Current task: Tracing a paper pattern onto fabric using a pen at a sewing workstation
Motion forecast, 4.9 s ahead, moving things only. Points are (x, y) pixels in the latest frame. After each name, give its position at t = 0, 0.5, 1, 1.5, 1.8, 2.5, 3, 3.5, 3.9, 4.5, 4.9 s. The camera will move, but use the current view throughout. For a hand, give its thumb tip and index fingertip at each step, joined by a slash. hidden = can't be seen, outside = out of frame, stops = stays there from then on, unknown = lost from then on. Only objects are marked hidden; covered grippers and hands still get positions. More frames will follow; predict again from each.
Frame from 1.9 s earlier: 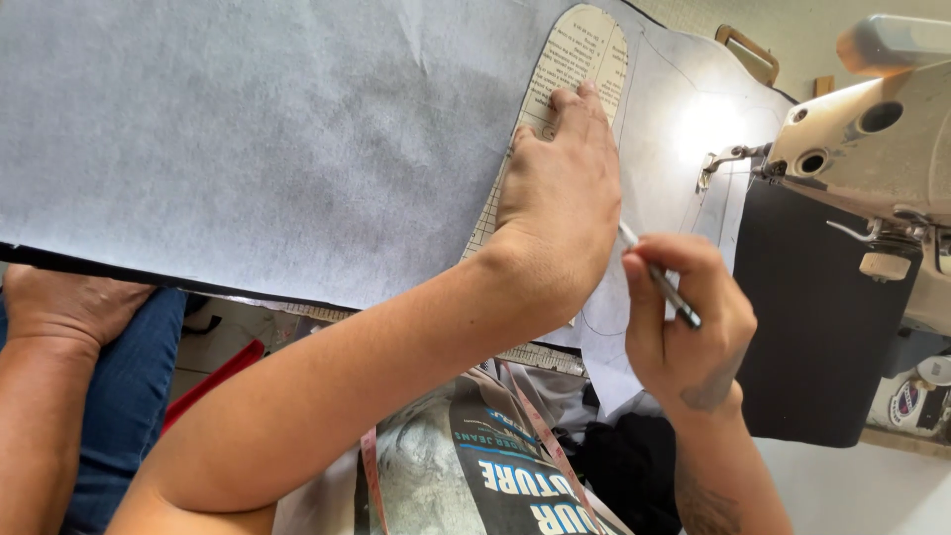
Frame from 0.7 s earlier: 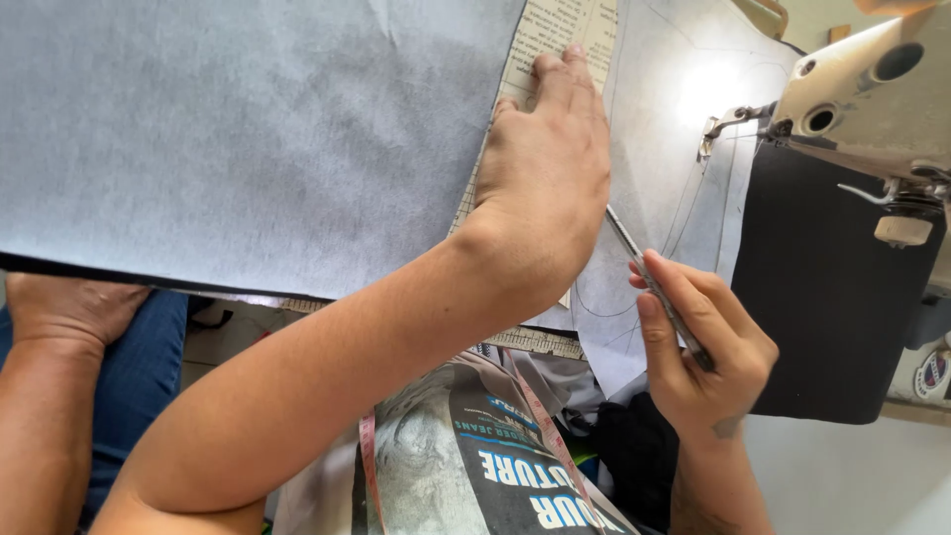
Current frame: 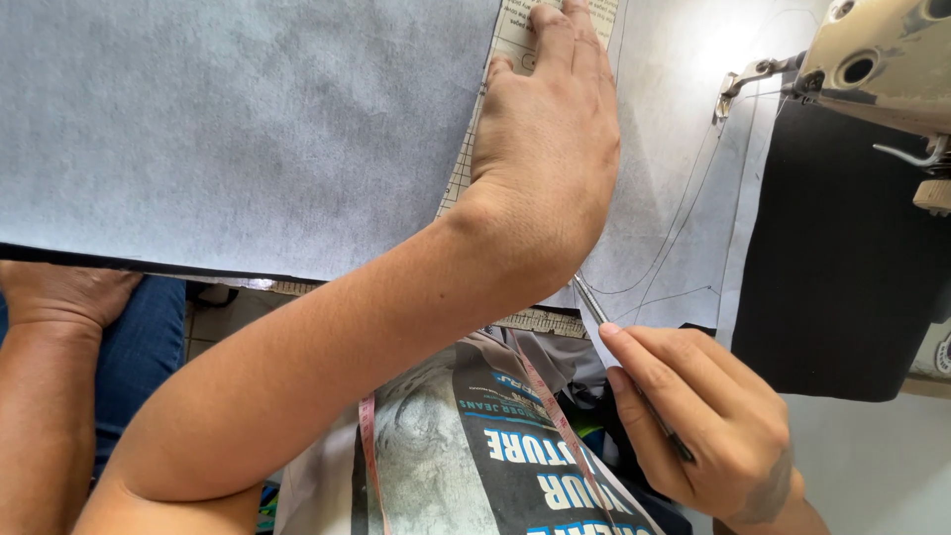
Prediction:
clear ballpoint pen with black end: (633, 367) (658, 428) (607, 351) (724, 402) (774, 259) (627, 63) (595, 67) outside (495, 62) (435, 320) (493, 386)
left hand: (581, 120)/(592, 31) (583, 126)/(590, 30) (582, 124)/(588, 28) (577, 120)/(589, 36) (580, 116)/(594, 40) (524, 158)/outside outside outside (537, 51)/(550, 24) (474, 286)/(483, 260) (535, 362)/(554, 317)
right hand: (621, 368)/(609, 337) (651, 427)/(634, 404) (571, 329)/(560, 300) (711, 372)/(695, 359) (709, 301)/(726, 261) (562, 148)/(603, 38) (520, 182)/(586, 48) (525, 184)/(571, 56) (533, 173)/(568, 95) (549, 171)/(568, 93) (538, 181)/(569, 96)

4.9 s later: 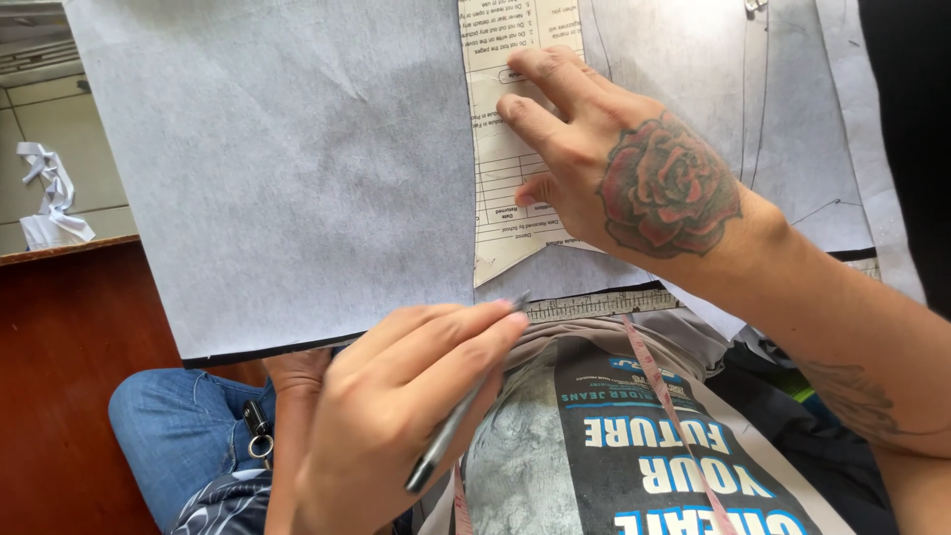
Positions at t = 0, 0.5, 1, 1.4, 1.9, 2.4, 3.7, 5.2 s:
clear ballpoint pen with black end: (467, 398) (499, 334) (395, 396) (425, 332) (347, 231) (370, 218) (505, 179) (614, 141)
printed paper pattern piece: (517, 134) (517, 134) (517, 134) (517, 134) (415, 72) (426, 15) (482, 125) (464, 117)
white fabric sheet layered over black fabric: (453, 141) (453, 141) (453, 141) (453, 141) (494, 127) (522, 124) (454, 161) (454, 161)
left hand: (503, 370)/(519, 324) (528, 299)/(543, 268) (429, 351)/(428, 332) (396, 330)/(451, 283) (430, 219)/(392, 154) (435, 183)/(409, 139) (477, 183)/(501, 100) (483, 213)/(447, 93)
right hand: (526, 185)/(509, 107) (530, 180)/(506, 107) (527, 191)/(507, 102) (518, 190)/(500, 102) (731, 147)/(724, 139) (911, 129)/(870, 113) (573, 274)/(572, 181) (599, 199)/(578, 168)

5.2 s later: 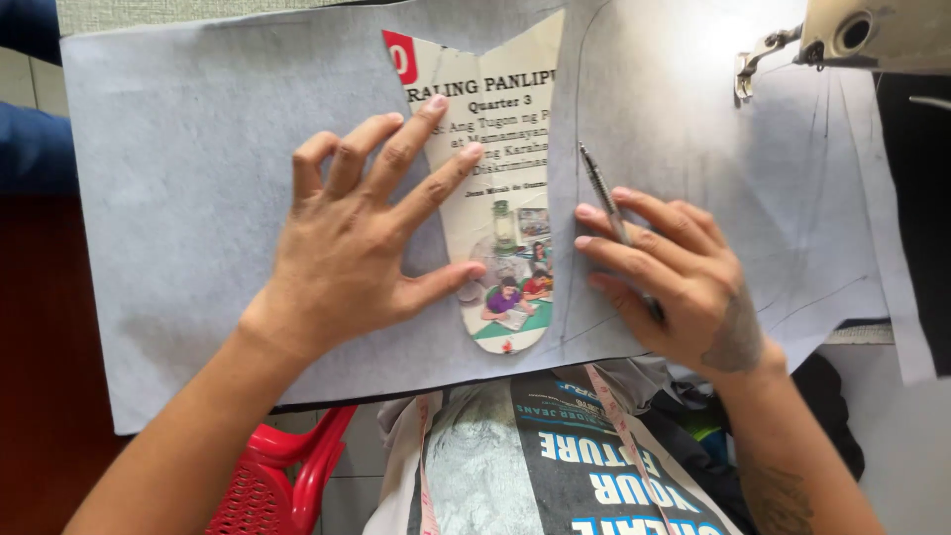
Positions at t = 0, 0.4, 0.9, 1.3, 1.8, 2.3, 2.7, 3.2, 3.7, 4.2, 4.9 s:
clear ballpoint pen with black end: (618, 226) (624, 195) (587, 202) (588, 202) (574, 208) (561, 202) (568, 204) (588, 199) stops
printed paper pattern piece: (495, 181) (513, 175) (498, 180) (497, 183) (494, 173) (482, 161) (488, 178) (500, 182) stops
white fabric sheet layered over black fabric: (461, 208) (461, 208) (461, 208) (461, 208) (461, 208) (484, 128) (464, 170) (438, 190) stops
left hand: (489, 269)/(478, 151) (514, 265)/(502, 150) (501, 287)/(487, 149) (511, 288)/(504, 164) (168, 192)/(112, 150) (201, 337)/(209, 329) (116, 270)/(124, 258) (245, 233)/(199, 178) (493, 275)/(490, 172) (518, 277)/(511, 170) (515, 296)/(517, 160)
right hand: (596, 273)/(582, 242) (584, 254)/(581, 207) (542, 280)/(550, 216) (539, 281)/(549, 219) (525, 287)/(536, 222) (518, 274)/(524, 214) (518, 283)/(528, 219) (538, 279)/(549, 219) (546, 273)/(558, 211) stops

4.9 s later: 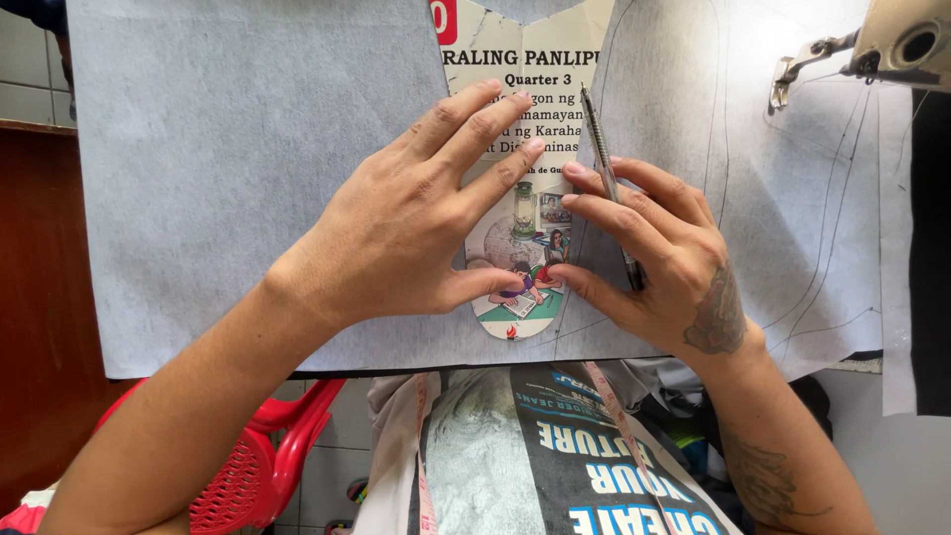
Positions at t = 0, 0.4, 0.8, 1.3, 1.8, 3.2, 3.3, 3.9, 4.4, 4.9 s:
clear ballpoint pen with black end: (611, 187) (607, 189) (653, 86) outside outside outside outside (647, 60) (613, 167) (573, 370)
left hand: (522, 288)/(539, 146) (530, 289)/(542, 140) (525, 292)/(537, 127) (524, 291)/(535, 113) stops
right hand: (554, 266)/(574, 204) (567, 260)/(574, 194) (656, 110)/(649, 53) outside outside outside/(707, 3) outside (630, 49)/(641, 55) (591, 156)/(601, 159) (556, 356)/(562, 351)

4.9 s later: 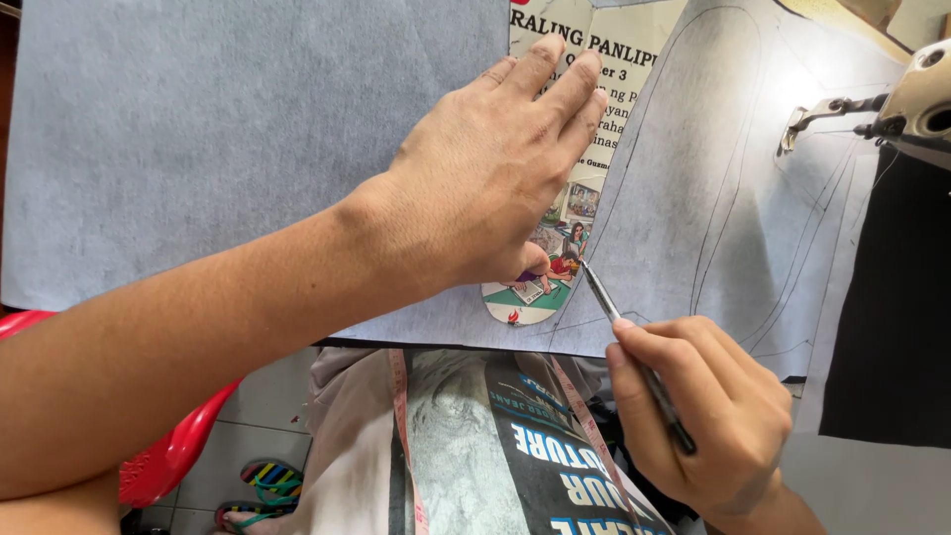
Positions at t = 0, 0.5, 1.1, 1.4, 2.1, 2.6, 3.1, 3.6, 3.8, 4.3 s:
clear ballpoint pen with black end: (636, 357) (529, 375) (535, 393) (603, 385) (727, 222) (696, 182) (704, 182) (709, 187) (710, 189) (714, 268)
left hand: (536, 264)/(605, 92) (533, 267)/(596, 92) (537, 269)/(598, 95) (535, 271)/(598, 96) (540, 264)/(603, 90) (548, 259)/(606, 91) (548, 259)/(623, 95) (550, 269)/(627, 100) (549, 266)/(622, 101) (551, 269)/(629, 98)
right hand: (619, 340)/(623, 337) (516, 372)/(514, 352) (517, 395)/(521, 382) (582, 387)/(587, 384) (712, 257)/(694, 225) (653, 223)/(662, 188) (661, 218)/(670, 185) (667, 219)/(678, 185) (670, 220)/(677, 185) (706, 285)/(722, 242)

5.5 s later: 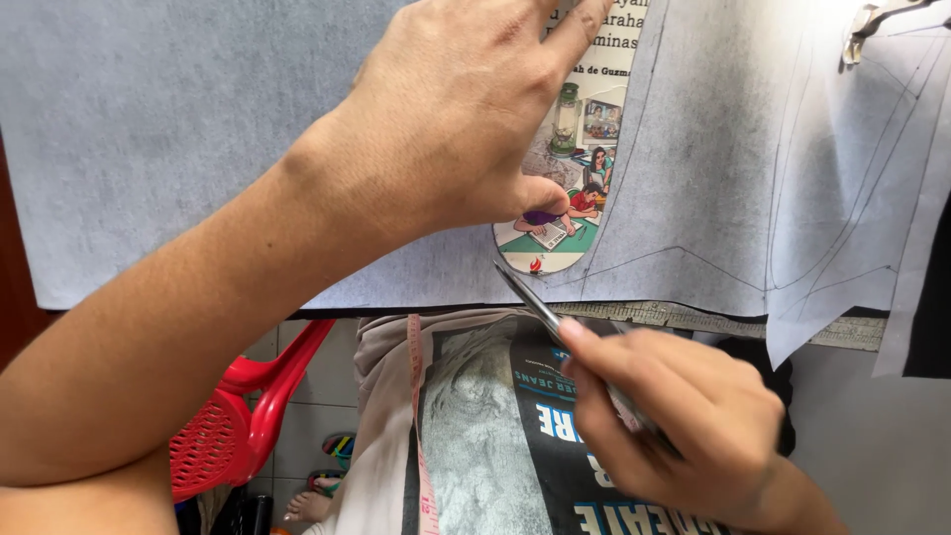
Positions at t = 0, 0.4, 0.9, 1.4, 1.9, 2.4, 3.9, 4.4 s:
clear ballpoint pen with black end: (576, 349) (617, 359) (876, 137) outside outside outside (482, 133) (361, 52)
left hand: (557, 207)/outside (558, 203)/outside (562, 211)/outside (569, 207)/(589, 2) outside outside (502, 93)/(496, 98) (499, 31)/outside
right hand: (578, 360)/(570, 332) (607, 359)/(605, 330) (881, 169)/(853, 120) (556, 171)/outside (551, 183)/outside (549, 184)/outside (551, 184)/outside (557, 171)/outside

